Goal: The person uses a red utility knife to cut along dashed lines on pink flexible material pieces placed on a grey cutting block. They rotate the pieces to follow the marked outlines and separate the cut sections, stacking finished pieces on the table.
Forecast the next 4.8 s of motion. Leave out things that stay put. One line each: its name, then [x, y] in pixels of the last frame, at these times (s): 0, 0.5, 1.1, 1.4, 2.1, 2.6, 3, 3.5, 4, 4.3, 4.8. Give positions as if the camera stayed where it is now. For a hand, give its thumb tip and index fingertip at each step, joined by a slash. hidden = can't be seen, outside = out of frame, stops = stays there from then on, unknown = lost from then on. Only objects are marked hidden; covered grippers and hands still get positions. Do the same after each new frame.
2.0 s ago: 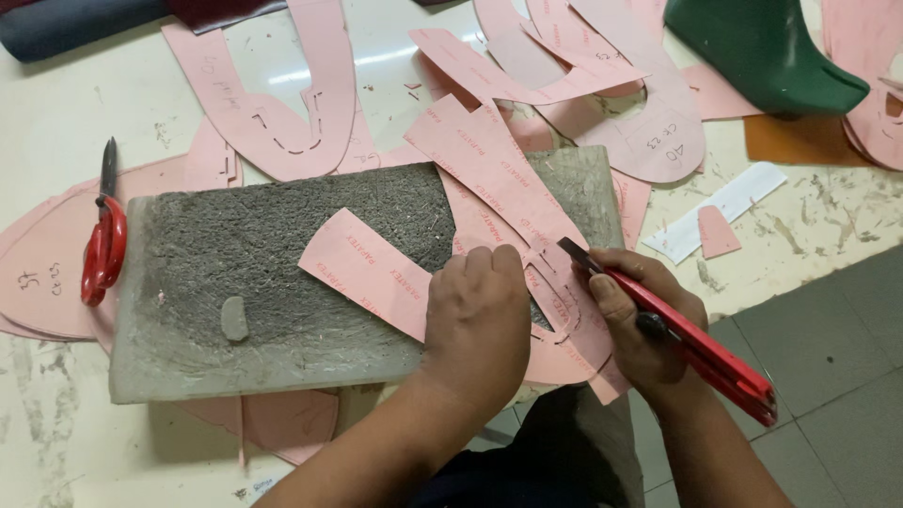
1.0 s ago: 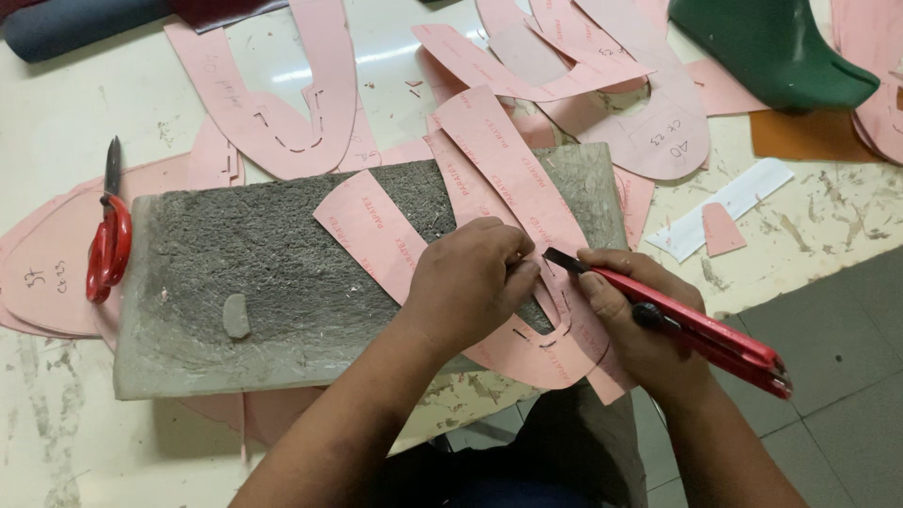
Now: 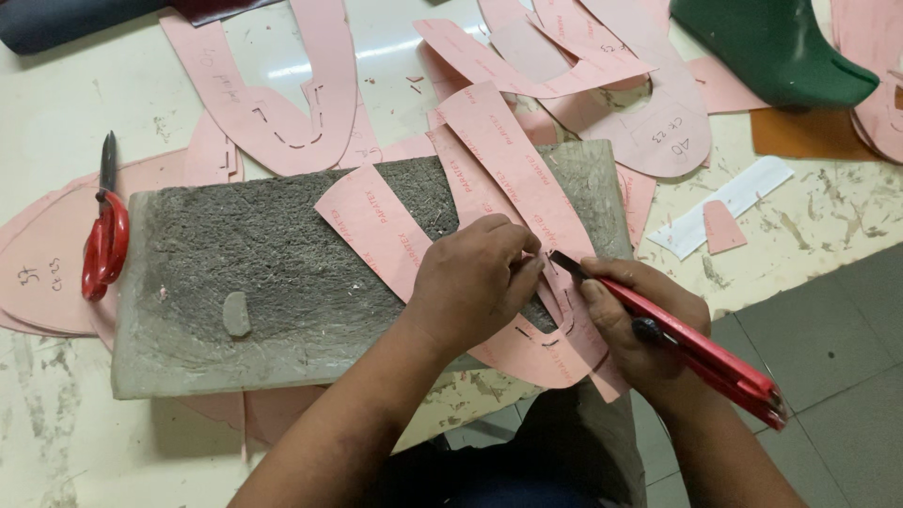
red utility knife: [670, 333] [653, 341] [660, 330] [661, 329] [658, 321] [661, 328] [673, 311] [667, 311] [676, 319] [670, 312] [642, 324]
pink U-shaped pattern piece with slits: [555, 230] [545, 232] [547, 226] [543, 218] [541, 219] [555, 214] [553, 209] [550, 212] [555, 213] [548, 212] [534, 219]
left hand: [540, 263]/[531, 256] [532, 267]/[521, 249] [534, 261]/[515, 252] [530, 255]/[512, 243] [527, 255]/[511, 236] [539, 246]/[521, 234] [538, 244]/[520, 233] [534, 248]/[514, 235] [539, 248]/[521, 239] [531, 248]/[512, 239] [518, 253]/[499, 245]
right hand: [591, 289]/[589, 268] [579, 292]/[577, 269] [582, 286]/[579, 264] [582, 284]/[580, 263] [580, 282]/[579, 261] [584, 281]/[585, 262] [593, 272]/[591, 251] [588, 277]/[584, 255] [599, 275]/[595, 256] [590, 271]/[589, 247] [567, 277]/[568, 255]

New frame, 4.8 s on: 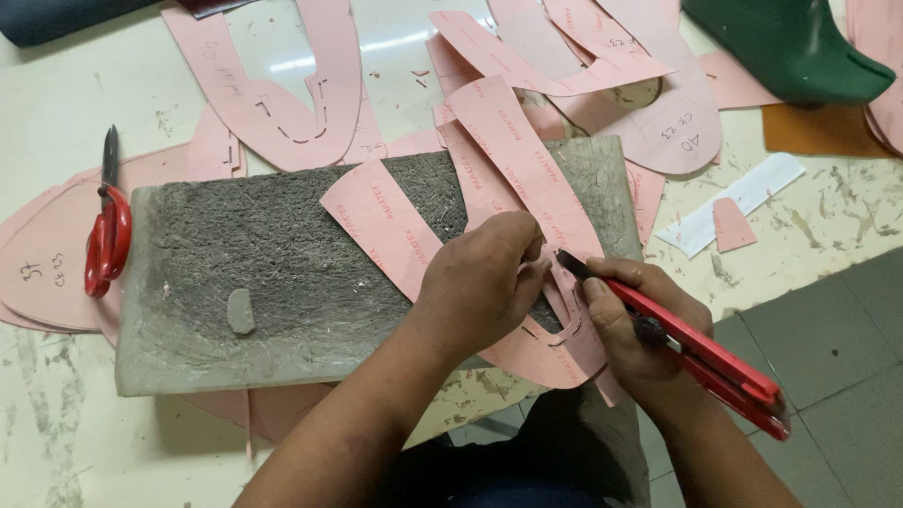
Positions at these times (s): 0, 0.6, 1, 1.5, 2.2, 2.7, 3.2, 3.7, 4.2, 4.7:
red utility knife: [674, 337] [660, 354] [664, 351] [654, 367] [668, 340] [722, 369] [799, 421] [745, 397] [727, 393] [730, 391]
pink U-shaped pattern piece with slits: [563, 229] [558, 235] [553, 233] [554, 229] [556, 221] [587, 243] [657, 267] [613, 252] [606, 245] [604, 242]
left hand: [546, 262]/[527, 254] [540, 270]/[525, 259] [540, 268]/[521, 257] [541, 265]/[522, 256] [540, 258]/[525, 244] [561, 277]/[555, 255] [620, 300]/[608, 278] [581, 284]/[571, 263] [577, 279]/[567, 261] [576, 286]/[572, 253]
right hand: [596, 287]/[596, 265] [586, 297]/[587, 279] [588, 298]/[586, 282] [594, 306]/[601, 285] [595, 293]/[593, 271] [648, 317]/[647, 298] [701, 364]/[701, 336] [655, 340]/[656, 315] [642, 336]/[648, 312] [651, 331]/[654, 304]

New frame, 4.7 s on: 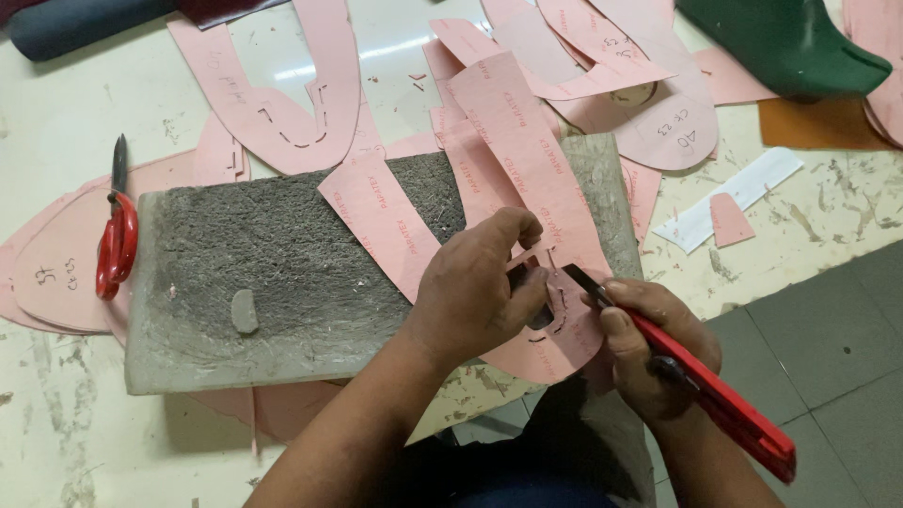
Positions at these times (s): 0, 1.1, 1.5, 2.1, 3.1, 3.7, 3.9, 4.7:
red utility knife: [683, 365] [676, 321] [651, 312] [630, 353] [618, 328] [639, 344] [649, 352] [576, 362]
pink U-shaped pattern piece with slits: [562, 226] [527, 229] [521, 227] [519, 226] [516, 226] [518, 223] [525, 222] [516, 220]
left hand: [537, 269]/[531, 236] [507, 262]/[511, 233] [497, 250]/[502, 226] [488, 253]/[495, 226] [495, 252]/[495, 229] [489, 244]/[491, 228] [498, 242]/[497, 228] [487, 239]/[488, 223]
right hand: [611, 311]/[613, 285] [599, 284]/[599, 264] [571, 280]/[574, 260] [558, 300]/[559, 285] [545, 283]/[550, 266] [573, 294]/[576, 280] [583, 299]/[588, 284] [527, 307]/[539, 291]

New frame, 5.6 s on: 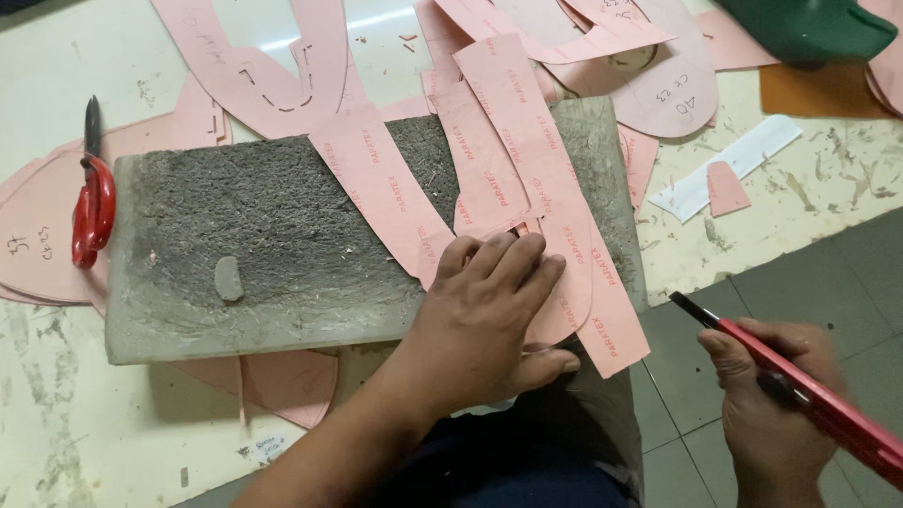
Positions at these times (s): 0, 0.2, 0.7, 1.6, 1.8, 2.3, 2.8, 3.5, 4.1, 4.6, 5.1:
red utility knife: [794, 384] [815, 402] [632, 492] [704, 367] [683, 349] [641, 282] [614, 308] [640, 303] [630, 299] [631, 306] [644, 274]
pink U-shaped pattern piece with slits: [555, 206] [567, 222] [563, 241] [591, 241] [600, 231] [585, 200] [563, 203] [565, 196] [560, 192] [534, 187] [543, 181]
pink pattern piece with long narrow tail: [484, 169] [491, 175] [501, 163] [501, 163] [501, 163] [501, 163] [501, 163] [494, 155] [485, 151] [460, 175] [468, 161]
left hand: [566, 356]/[553, 266] [561, 377]/[561, 306] outside [543, 425]/[569, 380] [562, 408]/[592, 365] [544, 345]/[562, 314] [516, 342]/[530, 313] [533, 332]/[546, 299] [533, 337]/[545, 305] [552, 322]/[552, 303] [563, 312]/[565, 296]
right hand: [704, 332]/[737, 336] [729, 357]/[759, 343] [620, 447]/[642, 416] [724, 395]/[699, 331] [698, 341]/[665, 292] [627, 297]/[616, 260] [608, 321]/[590, 281] [597, 321]/[585, 283] [576, 315]/[573, 271] [579, 322]/[579, 276] [604, 292]/[590, 262]

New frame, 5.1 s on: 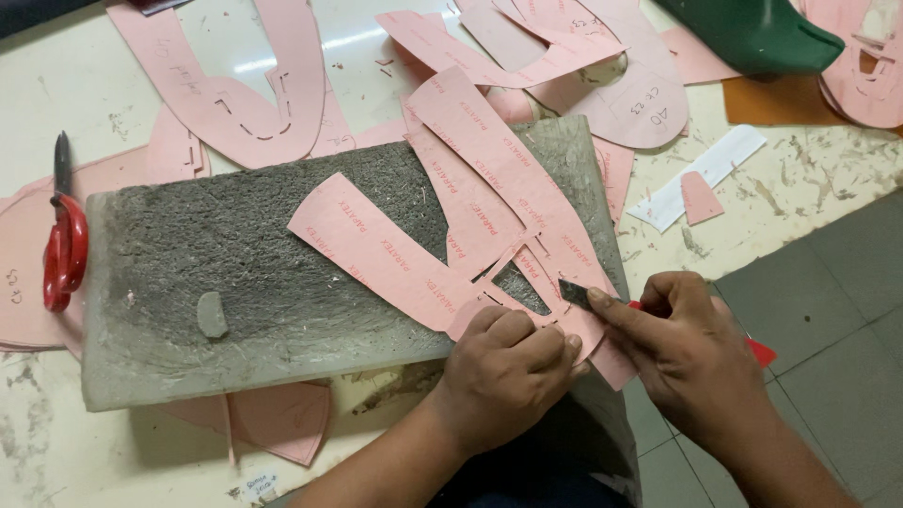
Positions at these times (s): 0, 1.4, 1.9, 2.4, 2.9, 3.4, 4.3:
red utility knife: [652, 316] [663, 351] [650, 351] [638, 326] [641, 306] [629, 321] [613, 327]
pink U-shaped pattern piece with slits: [545, 223] [573, 221] [559, 217] [545, 203] [543, 220] [550, 233] [540, 235]
pink pattern piece with long narrow tail: [474, 214] [492, 189] [474, 181] [474, 181] [466, 190] [462, 200] [462, 200]
left hand: [578, 364]/[580, 348] [568, 372]/[565, 347] [552, 373]/[549, 348] [543, 356]/[537, 332] [522, 380]/[530, 356] [509, 387]/[509, 356] [501, 388]/[496, 370]
right hand: [613, 335]/[598, 304] [610, 368]/[602, 328] [588, 364]/[581, 323] [584, 336]/[575, 299] [611, 320]/[603, 273] [610, 323]/[605, 300] [586, 337]/[582, 311]

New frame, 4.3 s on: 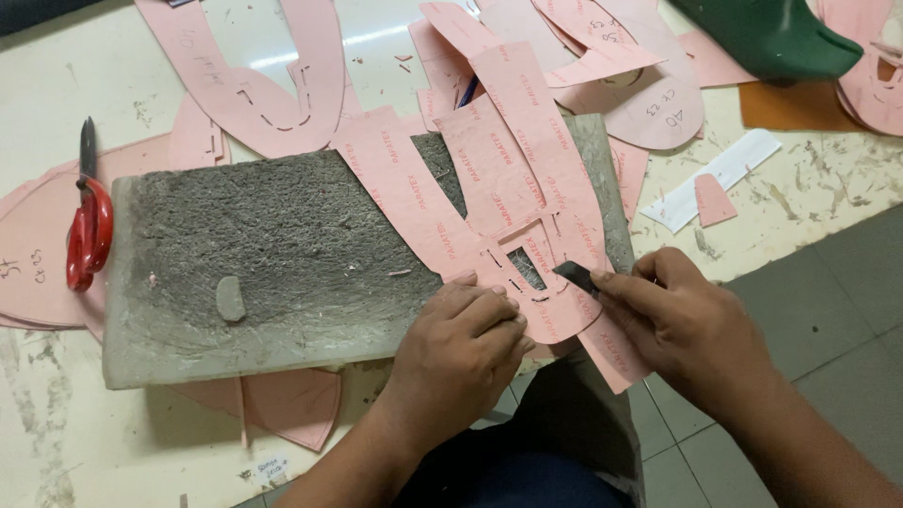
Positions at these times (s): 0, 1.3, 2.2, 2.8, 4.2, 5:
red utility knife: [632, 296] [644, 305] [749, 325] [698, 294] [732, 304] [678, 303]
pink U-shaped pattern piece with slits: [569, 206] [565, 202] [620, 204] [596, 178] [581, 178] [525, 187]
pink pattern piece with long narrow tail: [494, 175] [494, 175] [571, 223] [545, 200] stops
left hand: [528, 345]/[523, 329] [517, 334]/[511, 317] [640, 356]/[594, 298] [590, 328]/[578, 266] [598, 333]/[577, 268] [582, 331]/[565, 274]
right hand: [606, 306]/[602, 281] [636, 312]/[626, 287] [733, 341]/[733, 290] [672, 301]/[664, 272] [707, 317]/[713, 290] [628, 311]/[612, 270]

